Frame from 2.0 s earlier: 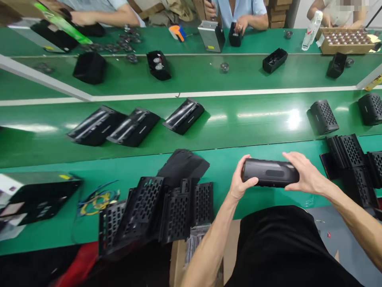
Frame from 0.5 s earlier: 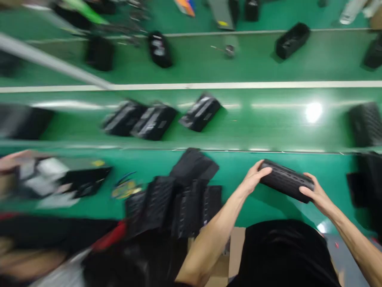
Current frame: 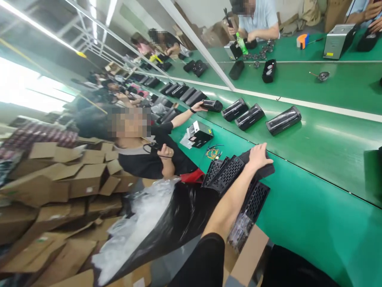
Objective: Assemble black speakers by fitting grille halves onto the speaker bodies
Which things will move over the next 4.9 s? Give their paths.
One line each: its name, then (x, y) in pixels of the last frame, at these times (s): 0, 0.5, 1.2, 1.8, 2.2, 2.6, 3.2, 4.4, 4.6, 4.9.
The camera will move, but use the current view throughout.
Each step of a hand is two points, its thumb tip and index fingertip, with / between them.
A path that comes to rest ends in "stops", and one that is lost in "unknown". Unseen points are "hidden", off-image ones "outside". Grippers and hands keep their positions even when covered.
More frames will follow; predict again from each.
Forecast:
stack of black fabric sheets: (259, 163) (261, 159) (252, 160) (257, 160) (257, 158) (266, 165) (298, 190) (322, 201) stops
left hand: (279, 155)/(277, 149) (261, 160)/(259, 155) (250, 177)/(251, 169) (256, 151)/(262, 151) (256, 152)/(262, 152) (257, 152)/(262, 151) (274, 171)/(277, 168) (258, 205)/(258, 206) (249, 204)/(248, 199) (243, 203)/(244, 199)

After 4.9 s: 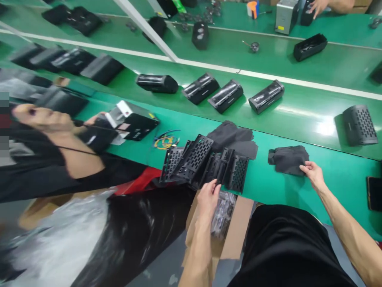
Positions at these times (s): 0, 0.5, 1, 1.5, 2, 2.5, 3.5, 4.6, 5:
black perforated grille half: (215, 168) (293, 183) (294, 189) (297, 190) (301, 187) (303, 186) (303, 185) (303, 178) (302, 174)
black fabric sheet: (291, 159) (320, 176) (295, 189) (296, 193) (300, 188) (302, 187) (301, 186) (301, 179) (301, 177)
left hand: (219, 185)/(218, 181) (290, 195)/(293, 196) (277, 189)/(281, 191) (281, 185)/(280, 181) (291, 179)/(285, 177) (291, 176)/(285, 176) (287, 181)/(285, 172) (285, 178)/(283, 168) (278, 165)/(283, 167)
right hand: (300, 163)/(304, 167) (324, 169)/(330, 170) (305, 182)/(307, 187) (310, 185)/(310, 180) (314, 183)/(314, 184) (318, 183)/(316, 183) (319, 181)/(315, 177) (319, 172)/(315, 172) (319, 166)/(315, 167)

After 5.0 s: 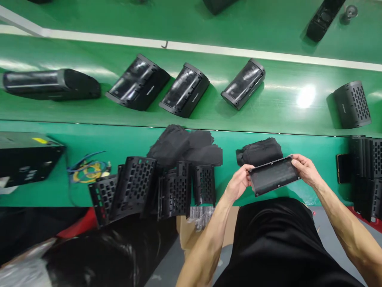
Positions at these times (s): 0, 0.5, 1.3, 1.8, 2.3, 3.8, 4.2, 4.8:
black perforated grille half: (274, 175) (266, 171) (216, 165) (257, 171) (263, 178) hidden hidden hidden
black fabric sheet: (274, 176) (266, 172) (216, 166) (258, 171) hidden hidden hidden hidden
black speaker body: (244, 84) (244, 84) (267, 87) (302, 169) (278, 180) (295, 178) (323, 172) (290, 184)
left hand: (247, 172)/(254, 169) (258, 157)/(276, 170) (196, 166)/(233, 155) (244, 178)/(264, 151) (264, 184)/(280, 156) (266, 178)/(267, 129) (270, 172)/(281, 145) (263, 190)/(259, 150)
right hand: (291, 161)/(288, 159) (279, 149)/(277, 149) (274, 88)/(274, 89) (306, 178)/(311, 136) (282, 183)/(294, 138) (315, 189)/(325, 159) (295, 186)/(316, 151) (311, 194)/(320, 155)

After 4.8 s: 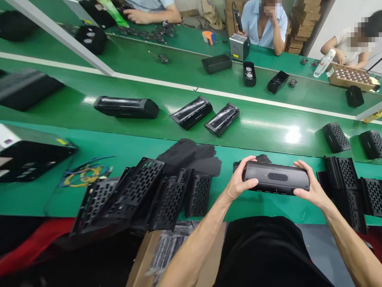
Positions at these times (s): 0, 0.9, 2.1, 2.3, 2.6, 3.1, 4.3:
black speaker body: (276, 178) (275, 196) hidden hidden hidden hidden hidden
black perforated grille half: (169, 203) (169, 203) (166, 197) (171, 197) (164, 200) (225, 176) (264, 199)
black fabric sheet: hidden hidden hidden hidden (259, 173) (258, 171) (269, 194)
left hand: (256, 183)/(254, 158) (260, 196)/(256, 174) (189, 193)/(185, 194) (184, 203)/(187, 203) (175, 197)/(178, 202) (222, 195)/(221, 200) (262, 192)/(264, 185)
right hand: (293, 190)/(298, 161) (291, 203)/(291, 187) unknown

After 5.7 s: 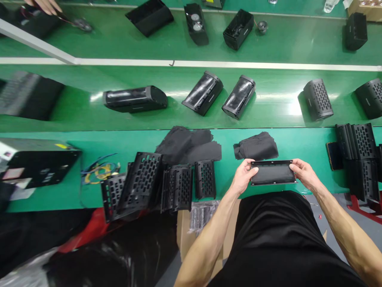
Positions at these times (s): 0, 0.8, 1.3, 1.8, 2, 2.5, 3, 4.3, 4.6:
black perforated grille half: (273, 172) (273, 172) (273, 173) (273, 174) (273, 174) (272, 172) (269, 168) (228, 156) (238, 155)
black fabric sheet: (273, 173) (273, 173) (273, 174) (273, 175) (273, 174) (272, 173) (269, 168) (228, 157) (238, 155)
black speaker body: (239, 96) (239, 96) (239, 96) (239, 96) (239, 96) (239, 96) (239, 96) (275, 95) (313, 120)
left hand: (259, 168)/(254, 163) (256, 169)/(255, 162) (254, 173)/(255, 162) (253, 175)/(254, 161) (252, 175)/(253, 161) (253, 173)/(253, 160) (251, 170)/(251, 158) (212, 144)/(242, 147) (217, 143)/(251, 143)
right hand: (289, 165)/(290, 166) (291, 165)/(290, 165) (291, 165)/(291, 164) (291, 164)/(290, 163) (291, 164)/(291, 163) (290, 166)/(289, 165) (287, 167)/(286, 163) (275, 93)/(274, 97) (328, 116)/(294, 112)

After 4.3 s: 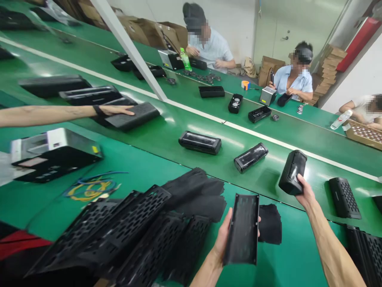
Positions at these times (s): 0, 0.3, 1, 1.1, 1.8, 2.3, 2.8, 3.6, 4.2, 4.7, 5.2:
black perforated grille half: (242, 229) (256, 232) (277, 244) (277, 245) hidden hidden hidden hidden hidden hidden hidden
black fabric sheet: (242, 230) (256, 233) hidden hidden hidden hidden hidden hidden hidden hidden hidden
black speaker body: (293, 172) (345, 227) (292, 284) (289, 286) (292, 251) outside (328, 283) outside (302, 274) (331, 191) hidden
left hand: (233, 207)/(259, 222) (242, 210)/(272, 222) (273, 232)/(295, 217) (273, 232)/(295, 216) (279, 217)/(279, 200) (283, 240)/(284, 193) (275, 243)/(278, 209) (271, 244)/(268, 219) (262, 261)/(259, 230) (260, 236)/(258, 238) (202, 267)/(198, 273)
right hand: (299, 177)/(295, 177) (351, 221)/(315, 201) (293, 249)/(305, 207) (291, 251)/(303, 208) (297, 261)/(325, 231) (326, 281)/(334, 241) (305, 272)/(312, 225) (316, 269)/(313, 244) outside/(299, 268) (326, 196)/(318, 191) (312, 224)/(315, 225)

